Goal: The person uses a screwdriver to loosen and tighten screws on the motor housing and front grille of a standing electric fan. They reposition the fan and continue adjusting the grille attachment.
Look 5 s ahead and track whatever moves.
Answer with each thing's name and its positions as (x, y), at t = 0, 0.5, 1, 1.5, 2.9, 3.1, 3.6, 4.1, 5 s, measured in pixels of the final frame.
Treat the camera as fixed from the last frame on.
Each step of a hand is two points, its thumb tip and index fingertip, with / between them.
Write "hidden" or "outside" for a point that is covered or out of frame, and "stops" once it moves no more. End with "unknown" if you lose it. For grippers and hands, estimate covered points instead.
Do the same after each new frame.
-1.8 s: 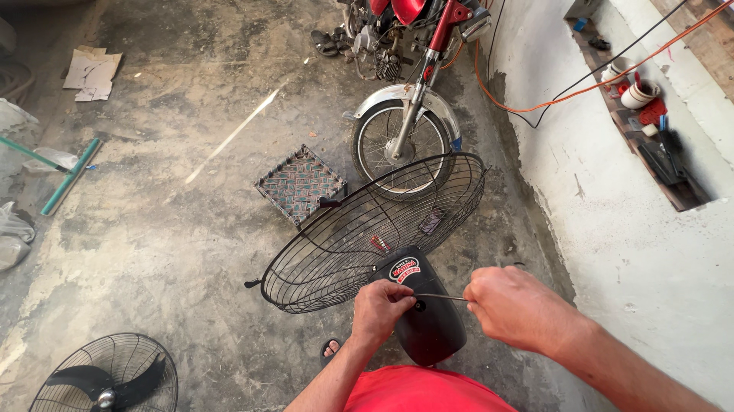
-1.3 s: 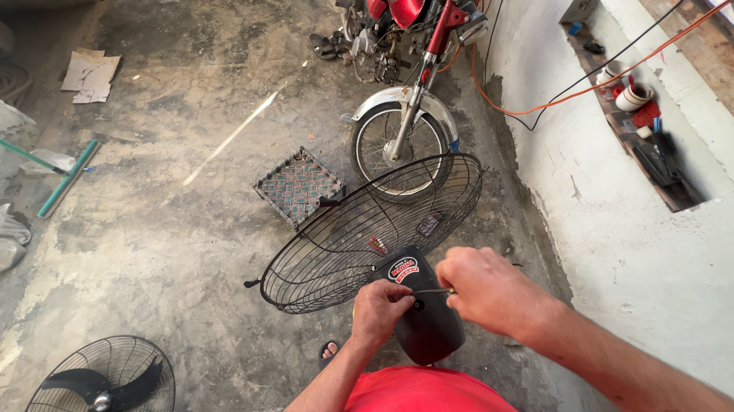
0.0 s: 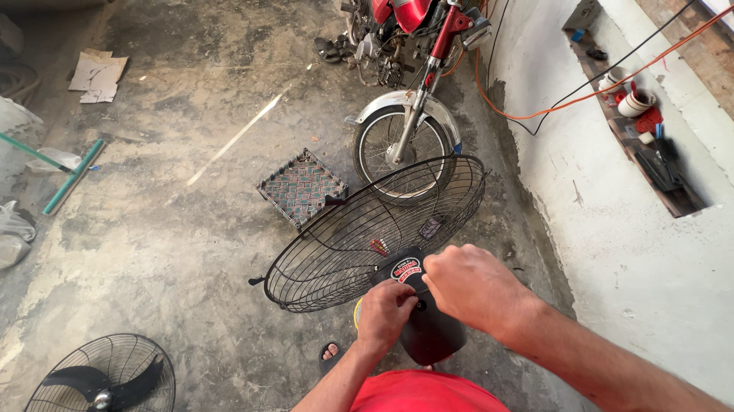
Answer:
right hand: (426, 280)/(441, 279) (441, 286)/(434, 283) (445, 294)/(451, 298) (433, 283)/(426, 272) (434, 288)/(437, 290) (428, 269)/(431, 270) (438, 296)/(444, 292) (426, 279)/(443, 277) (425, 288)/(438, 284)

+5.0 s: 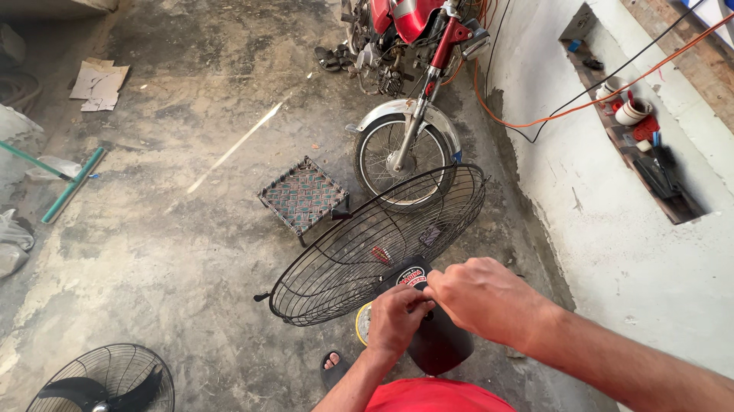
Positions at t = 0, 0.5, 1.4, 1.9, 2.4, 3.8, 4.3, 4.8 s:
screwdriver with black and orange handle: (429, 294) (448, 286) (454, 282) (447, 298) (447, 299) (432, 306) (447, 297) (446, 302)
left hand: (431, 306)/(426, 299) (415, 304)/(411, 290) (427, 300)/(427, 286) (408, 324)/(394, 288) (419, 332)/(413, 288) (427, 342)/(412, 285) (427, 344)/(413, 287) (423, 349)/(413, 289)
right hand: (433, 298)/(446, 294) (446, 300)/(465, 289) (452, 293)/(470, 285) (442, 310)/(452, 291) (464, 301)/(476, 298) (455, 337)/(456, 330) (456, 294)/(468, 291) (477, 314)/(471, 313)

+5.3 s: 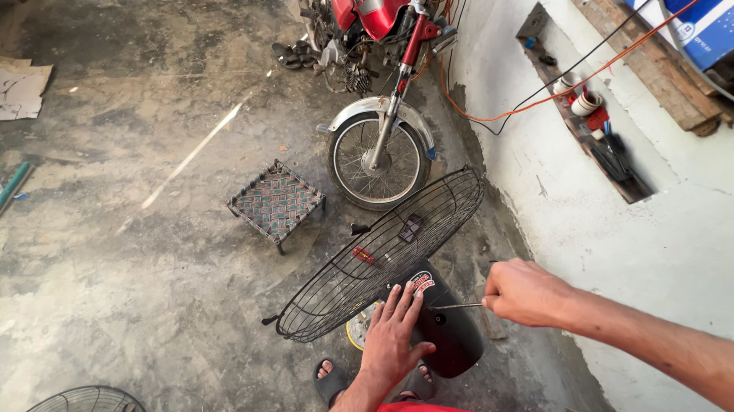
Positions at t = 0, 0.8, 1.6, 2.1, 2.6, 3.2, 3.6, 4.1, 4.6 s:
screwdriver with black and orange handle: (475, 304) (473, 306) (477, 301) (476, 304) (460, 302) (465, 307) (469, 296) (479, 304) (477, 298)
left hand: (431, 351)/(417, 295) (436, 337)/(423, 287) (439, 345)/(424, 287) stops
right hand: (489, 301)/(498, 309) (510, 305)/(493, 305) (510, 302)/(496, 303) (512, 301)/(495, 302) (492, 305)/(496, 306) (498, 323)/(497, 323) (487, 295)/(481, 293) (493, 306)/(494, 304) (515, 299)/(490, 294)

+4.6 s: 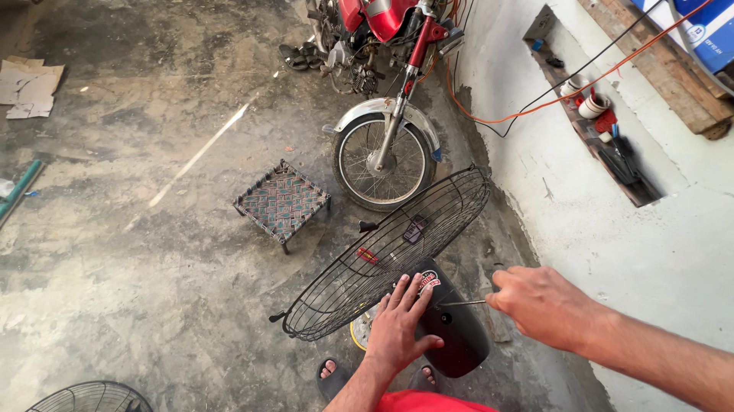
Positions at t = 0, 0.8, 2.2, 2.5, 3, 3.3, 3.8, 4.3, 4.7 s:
right hand: (517, 303)/(492, 297) (517, 299)/(498, 298) (499, 312)/(504, 311) (493, 316)/(501, 319) (491, 312)/(501, 320) (499, 309)/(501, 316) (516, 300)/(497, 295) (515, 303)/(500, 296) (510, 298)/(502, 294)

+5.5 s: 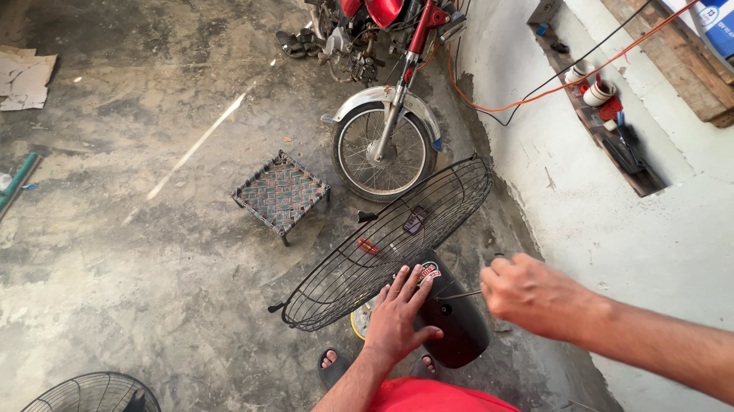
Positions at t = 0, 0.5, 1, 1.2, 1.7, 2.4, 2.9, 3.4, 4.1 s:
screwdriver with black and orange handle: (476, 293) (476, 296) (468, 301) (475, 302) (480, 300) (480, 302) (483, 301) (487, 299) (502, 300)
left hand: (441, 336)/(429, 278) (440, 335)/(427, 278) (441, 336)/(427, 277) (440, 336)/(428, 277) (441, 335)/(429, 276) (443, 335)/(428, 277) (442, 335)/(429, 276) (442, 335)/(429, 278) (437, 319)/(431, 277)
right hand: (505, 286)/(512, 286) (510, 302)/(507, 306) (500, 318)/(494, 314) (505, 313)/(498, 310) (503, 310)/(496, 311) (512, 314)/(505, 316) (512, 308)/(505, 312) (506, 302)/(509, 310) (515, 312)/(509, 303)

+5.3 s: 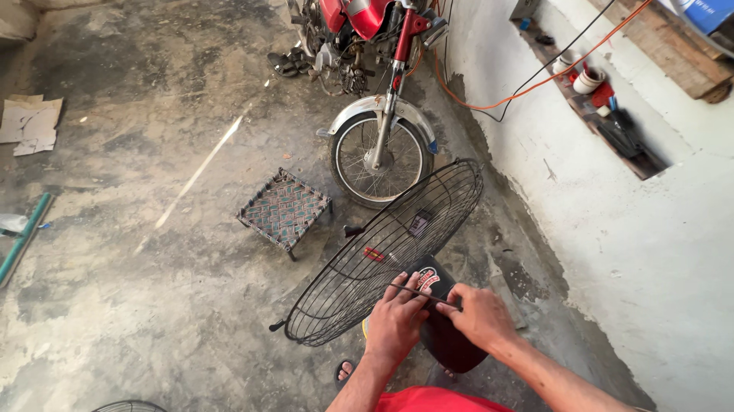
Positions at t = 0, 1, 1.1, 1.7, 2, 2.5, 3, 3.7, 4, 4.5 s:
screwdriver with black and orange handle: (438, 300) (488, 246) (489, 230) (465, 233) (414, 260) (313, 299) (252, 246) (297, 156) (299, 162) (300, 172)
left hand: (423, 315)/(426, 294) (403, 268)/(404, 256) (409, 262)/(409, 250) (388, 295)/(388, 278) (299, 356)/(306, 326) outside (95, 411)/(120, 380) (150, 211)/(176, 204) (142, 192)/(172, 189) (160, 128)/(194, 134)
right hand: (437, 308)/(452, 304) (482, 253)/(480, 271) (488, 238)/(477, 250) (477, 241)/(456, 255) (425, 269)/(406, 283) (317, 310)/(307, 317) (251, 259)/(244, 270) (294, 164)/(282, 175) (291, 172)/(283, 179) (291, 182)/(290, 182)

